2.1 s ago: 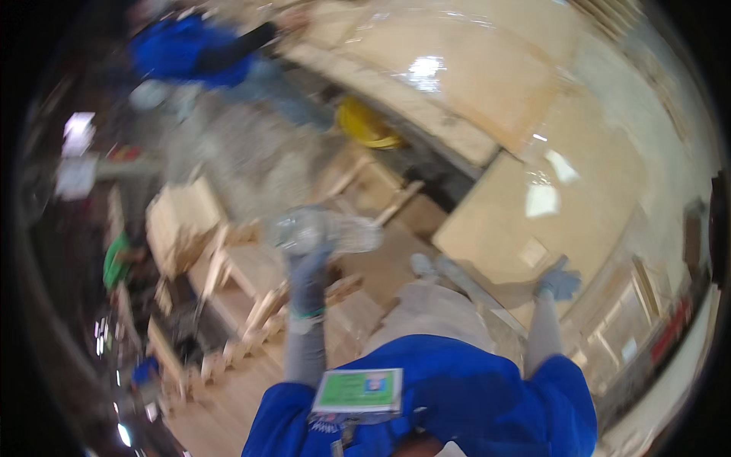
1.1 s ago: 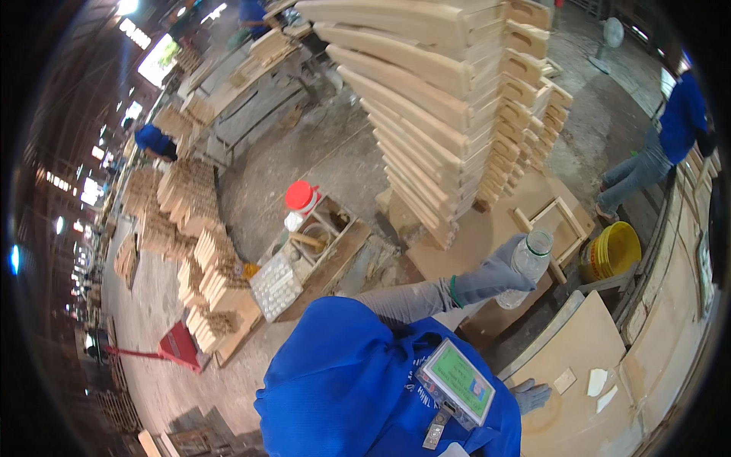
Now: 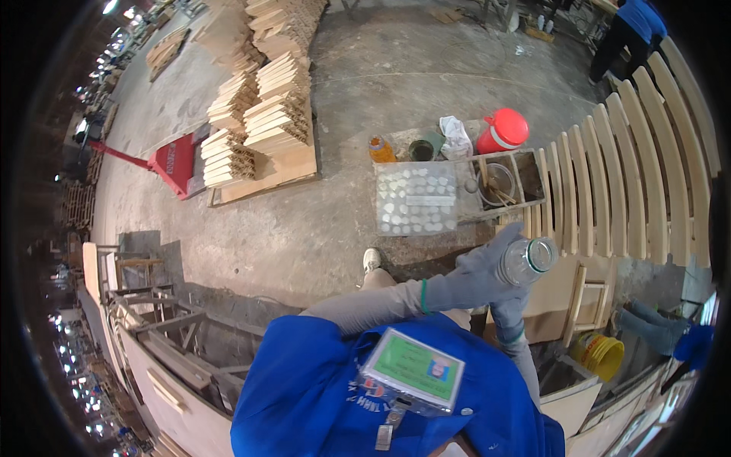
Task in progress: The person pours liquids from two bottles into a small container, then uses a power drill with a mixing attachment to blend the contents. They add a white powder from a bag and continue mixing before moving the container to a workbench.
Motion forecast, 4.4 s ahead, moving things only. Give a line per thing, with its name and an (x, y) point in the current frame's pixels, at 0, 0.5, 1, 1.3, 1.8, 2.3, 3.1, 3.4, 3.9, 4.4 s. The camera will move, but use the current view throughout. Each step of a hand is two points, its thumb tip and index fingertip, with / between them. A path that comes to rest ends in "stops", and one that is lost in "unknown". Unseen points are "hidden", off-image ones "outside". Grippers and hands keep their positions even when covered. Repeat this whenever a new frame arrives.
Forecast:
clear plastic bottle with green neck ring: (520, 264) (490, 211) (504, 181) (469, 149) (452, 190) (408, 186) (407, 45) (363, 41) (340, 12) outside
small white mixing cup on a green square base: (424, 149) (424, 149) (424, 149) (424, 149) (424, 149) (430, 158) (421, 10) (401, 12) (409, 9) (420, 2)
left hand: (519, 289)/(521, 227) (157, 212)/(162, 124) (221, 82)/(243, 35) (327, 26)/(345, 16) (425, 123)/(440, 118) (440, 140)/(440, 138) outside/(447, 1) outside outside outside
right hand: (483, 283)/(511, 250) (458, 217)/(491, 190) (470, 182)/(506, 165) (442, 142)/(489, 146) (439, 169)/(481, 201) (411, 168)/(427, 200) (401, 58)/(414, 34) (350, 58)/(360, 26) (316, 28)/outside outside

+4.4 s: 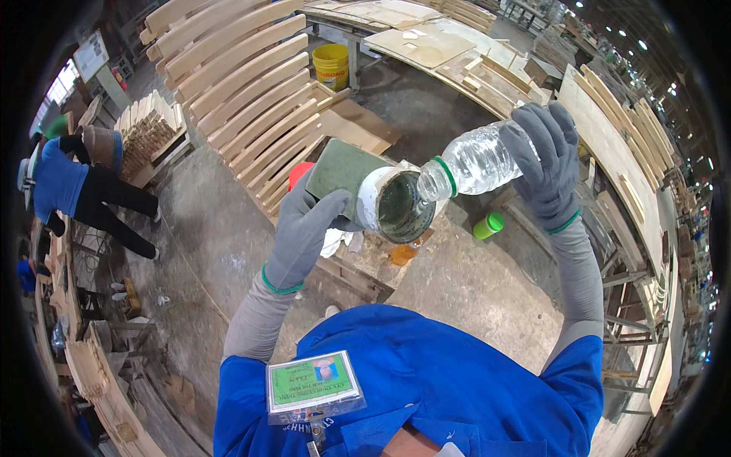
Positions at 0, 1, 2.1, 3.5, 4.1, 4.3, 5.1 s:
clear plastic bottle with green neck ring: (482, 160) (443, 165) (406, 186) (426, 203) (444, 154) (392, 133) (331, 141)
small white mixing cup on a green square base: (383, 200) (356, 200) (331, 218) (342, 196) (299, 221) (276, 219) (232, 177)
left hand: (343, 193)/(348, 168) (318, 201)/(323, 171) (294, 223)/(294, 196) (311, 184)/(315, 176) (272, 238)/(268, 218) (250, 240)/(251, 225) (210, 186)/(215, 179)
right hand: (509, 148)/(504, 132) (460, 168)/(467, 134) (413, 197)/(415, 157) (448, 208)/(439, 175) (441, 148)/(441, 138) (386, 129)/(395, 122) (327, 144)/(341, 128)

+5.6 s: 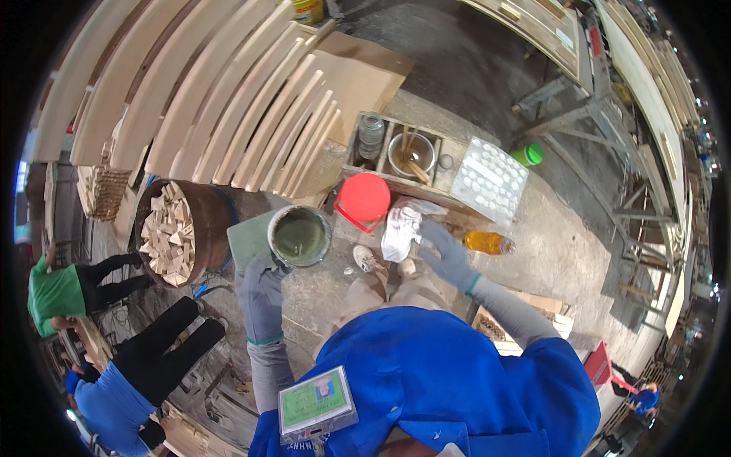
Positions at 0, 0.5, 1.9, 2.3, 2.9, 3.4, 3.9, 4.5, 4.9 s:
bottle of amber liquid with blue neck ring: (488, 242) (486, 242) (295, 443) outside outside (234, 423) (199, 391) outside outside
small white mixing cup on a green square base: (289, 238) (331, 260) (267, 410) (266, 407) (263, 395) (258, 398) (250, 397) (252, 392) (257, 396)
left hand: (258, 264)/(259, 246) (309, 284)/(320, 257) (254, 420)/(252, 400) (251, 418)/(246, 397) (247, 406)/(243, 381) (241, 404)/(241, 381) (236, 402)/(232, 382) (239, 403)/(235, 382) (240, 406)/(238, 386)
right hand: (421, 255)/(425, 228) (477, 246)/(490, 236) (311, 396)/outside (299, 436)/outside outside (218, 433)/outside (159, 389)/(139, 447) outside outside

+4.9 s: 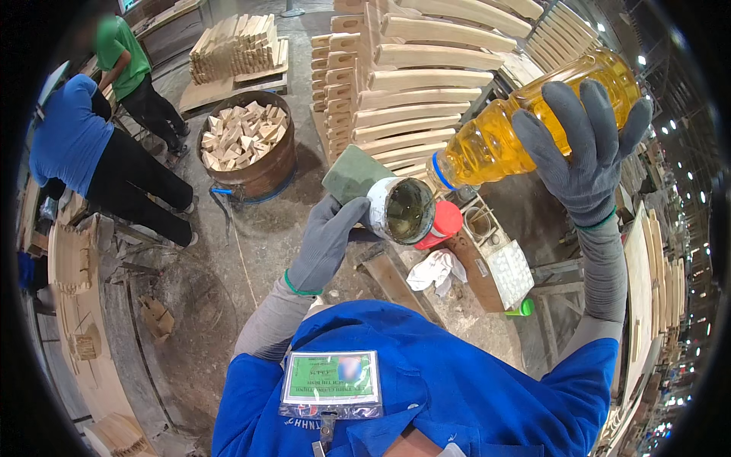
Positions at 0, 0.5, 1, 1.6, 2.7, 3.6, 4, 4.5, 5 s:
bottle of amber liquid with blue neck ring: (532, 126) (532, 127) (517, 132) (510, 129) (531, 138) (545, 170) (529, 187) (504, 207) (480, 208)
small white mixing cup on a green square base: (389, 203) (392, 206) (397, 207) (388, 209) (395, 210) (395, 218) (395, 222) (399, 226) (392, 212)
left hand: (360, 200)/(372, 190) (361, 202)/(371, 194) (371, 204)/(384, 192) (364, 206)/(378, 198) (363, 208)/(375, 198) (362, 214)/(375, 201) (359, 217)/(373, 204) (365, 224)/(381, 209) (367, 216)/(378, 206)
right hand: (521, 122)/(523, 115) (519, 124)/(517, 119) (517, 132)/(507, 125) (511, 132)/(498, 125) (507, 151)/(508, 143) (531, 164)/(542, 165) (533, 184)/(546, 163) (507, 221)/(531, 178) (499, 224)/(508, 179)

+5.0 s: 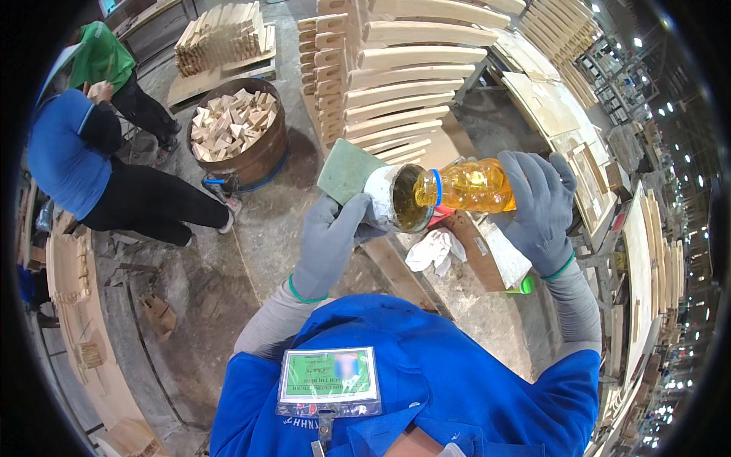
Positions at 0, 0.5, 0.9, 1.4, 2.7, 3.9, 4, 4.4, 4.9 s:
bottle of amber liquid with blue neck ring: (480, 186) (476, 182) (471, 185) (472, 186) (461, 233) (517, 284) (519, 285) (511, 271) (498, 180)
small white mixing cup on a green square base: (387, 193) (389, 185) (392, 183) (392, 182) (396, 201) (437, 220) (442, 222) (431, 226) (383, 243)
left hand: (360, 199)/(372, 187) (366, 189)/(374, 180) (372, 189)/(380, 180) (374, 185)/(381, 182) (376, 203)/(383, 195) (419, 212)/(431, 210) (423, 215)/(435, 214) (415, 225)/(425, 225) (373, 253)/(377, 242)
right hand: (499, 203)/(508, 156) (491, 201)/(499, 152) (490, 203)/(498, 157) (487, 205)/(495, 159) (471, 262)/(455, 224) (533, 284)/(517, 267) (531, 286)/(517, 271) (506, 273)/(515, 258) (496, 182)/(505, 176)

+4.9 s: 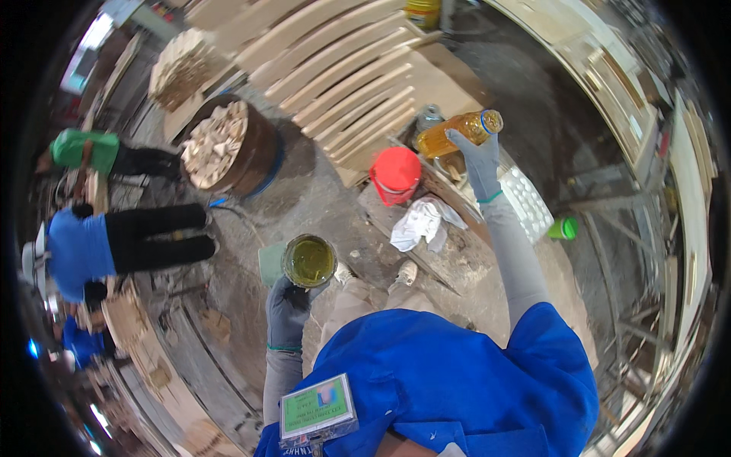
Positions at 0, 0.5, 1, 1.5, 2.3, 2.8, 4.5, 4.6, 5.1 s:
bottle of amber liquid with blue neck ring: (459, 133) (426, 130) hidden hidden hidden hidden hidden hidden hidden
small white mixing cup on a green square base: (304, 260) (279, 299) (227, 357) (227, 407) (185, 399) (184, 401) hidden hidden hidden
pneumatic drill with mixing attachment and air hose: hidden hidden hidden hidden hidden hidden (191, 300) (188, 304) (205, 294)
left hand: (289, 277)/(300, 260) (269, 317)/(276, 299) (228, 370)/(227, 358) (235, 418)/(228, 409) (193, 410)/(192, 404) (191, 400)/(190, 397) (213, 304)/(217, 303) (212, 295)/(214, 295) (246, 304)/(249, 307)
right hand: (452, 138)/(471, 123) (436, 132)/(444, 116) (341, 231)/(341, 216) (238, 323)/(235, 310) (192, 314)/(192, 304) (209, 338)/(210, 328) (238, 329)/(243, 328) (242, 316)/(245, 313) (258, 279)/(253, 271)

